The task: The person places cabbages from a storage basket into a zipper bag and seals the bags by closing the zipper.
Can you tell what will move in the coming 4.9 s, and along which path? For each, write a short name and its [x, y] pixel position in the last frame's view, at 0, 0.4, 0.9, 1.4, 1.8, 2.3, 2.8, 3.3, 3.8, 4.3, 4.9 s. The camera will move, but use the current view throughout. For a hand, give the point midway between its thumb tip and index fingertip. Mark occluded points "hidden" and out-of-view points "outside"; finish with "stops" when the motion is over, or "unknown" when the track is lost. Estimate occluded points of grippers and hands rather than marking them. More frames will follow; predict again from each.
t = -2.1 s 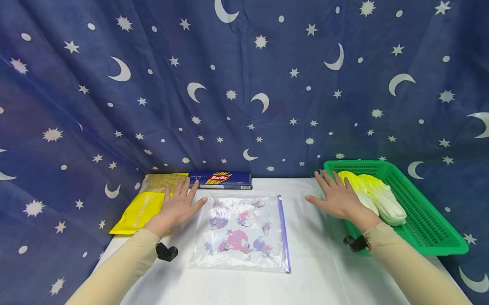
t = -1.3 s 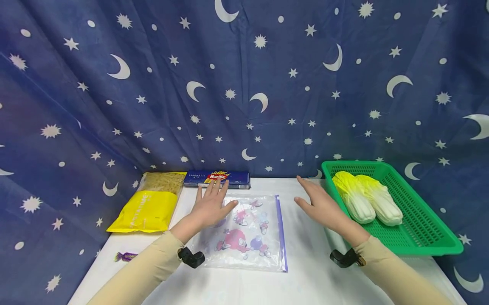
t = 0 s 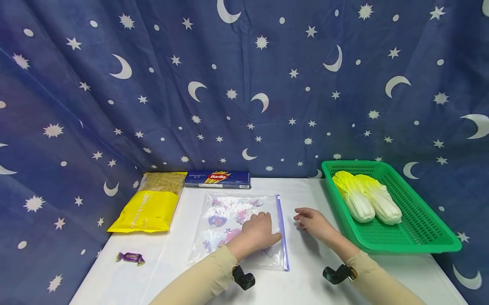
clear zipper bag with purple zip: [239, 233] [239, 233] [238, 230] [235, 230] [235, 230] [236, 229] [236, 231] [239, 227] [243, 224] stops
left hand: [273, 226] [279, 230] [272, 230] [264, 226] [262, 227] [260, 228] [261, 222] [260, 219] [249, 210] [243, 203] [241, 201]
right hand: [297, 215] [297, 217] [293, 217] [279, 217] [273, 217] [277, 222] [277, 217] [277, 212] [279, 209] [281, 207] [283, 204]

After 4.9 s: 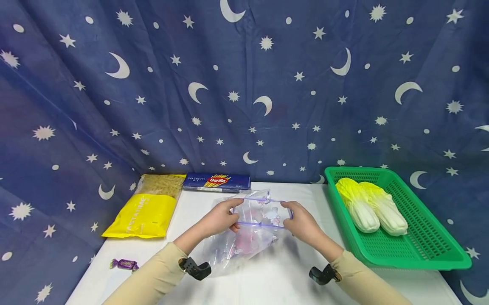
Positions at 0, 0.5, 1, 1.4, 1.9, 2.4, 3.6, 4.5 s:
left hand: [241, 208] [243, 210] [245, 209] [246, 207] [247, 208] [247, 209] [249, 213] [249, 213]
right hand: [284, 212] [282, 212] [278, 212] [282, 210] [317, 185] [349, 180] [359, 198] [357, 202]

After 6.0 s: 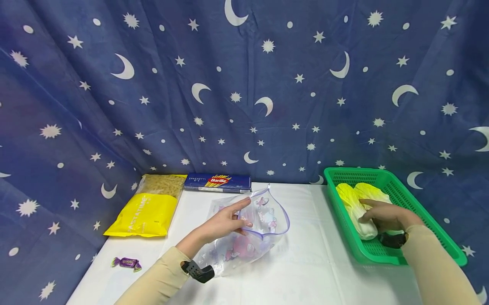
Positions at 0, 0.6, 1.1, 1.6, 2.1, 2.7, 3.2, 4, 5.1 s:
napa cabbage: [357, 211] [357, 211] [355, 211] [360, 198] [355, 180] [315, 186] [288, 198] [285, 219] [284, 224]
right hand: [359, 211] [358, 211] [357, 210] [366, 195] [362, 178] [321, 185] [295, 199] [291, 220] [288, 223]

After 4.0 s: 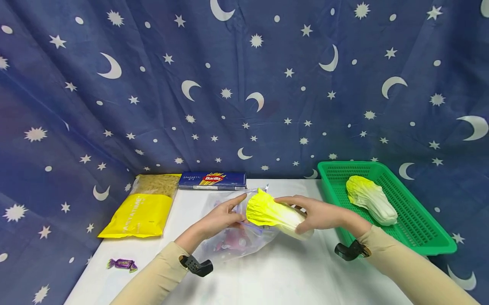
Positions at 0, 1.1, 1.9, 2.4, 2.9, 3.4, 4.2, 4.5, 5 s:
clear zipper bag with purple zip: [240, 230] [239, 230] [237, 229] [238, 228] [242, 229] [247, 230] [248, 217] stops
napa cabbage: [278, 214] [278, 219] [276, 217] [274, 212] [272, 210] stops
left hand: [245, 206] [252, 210] [255, 212] [256, 211] [259, 212] stops
right hand: [284, 215] [281, 218] [276, 210] [277, 205] [276, 201] [274, 201] [272, 207] stops

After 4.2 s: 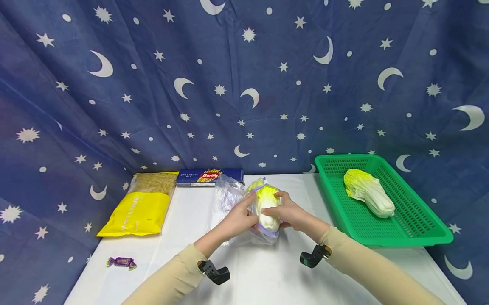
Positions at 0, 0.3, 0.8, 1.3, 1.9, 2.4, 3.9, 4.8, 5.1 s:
clear zipper bag with purple zip: [244, 213] [245, 215] [245, 213] [247, 212] [251, 213] [249, 214] [256, 204] [263, 190] [266, 186]
napa cabbage: [267, 207] [267, 208] [267, 206] [266, 206] [264, 206] [262, 206] [259, 196] [266, 177] [270, 175]
left hand: [256, 206] [257, 207] [257, 207] [258, 206] [254, 205] [252, 205] [240, 186] [242, 169] [244, 168]
right hand: [269, 203] [271, 204] [269, 202] [268, 205] [288, 201] [281, 214] [277, 183] [279, 155] [279, 151]

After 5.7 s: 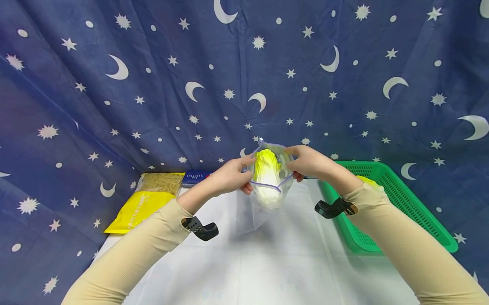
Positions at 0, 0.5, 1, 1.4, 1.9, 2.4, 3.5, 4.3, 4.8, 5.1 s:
clear zipper bag with purple zip: [264, 188] [274, 191] [272, 202] [270, 199] [269, 190] [269, 189] [257, 192] [253, 190] stops
napa cabbage: [267, 177] [278, 177] [275, 192] [273, 189] [271, 182] [271, 181] [261, 185] [251, 189] stops
left hand: [253, 167] [251, 170] [252, 181] [248, 177] [251, 165] [250, 164] [254, 169] [237, 160] stops
right hand: [285, 159] [285, 154] [282, 168] [284, 167] [288, 160] [290, 156] [282, 168] [275, 165] stops

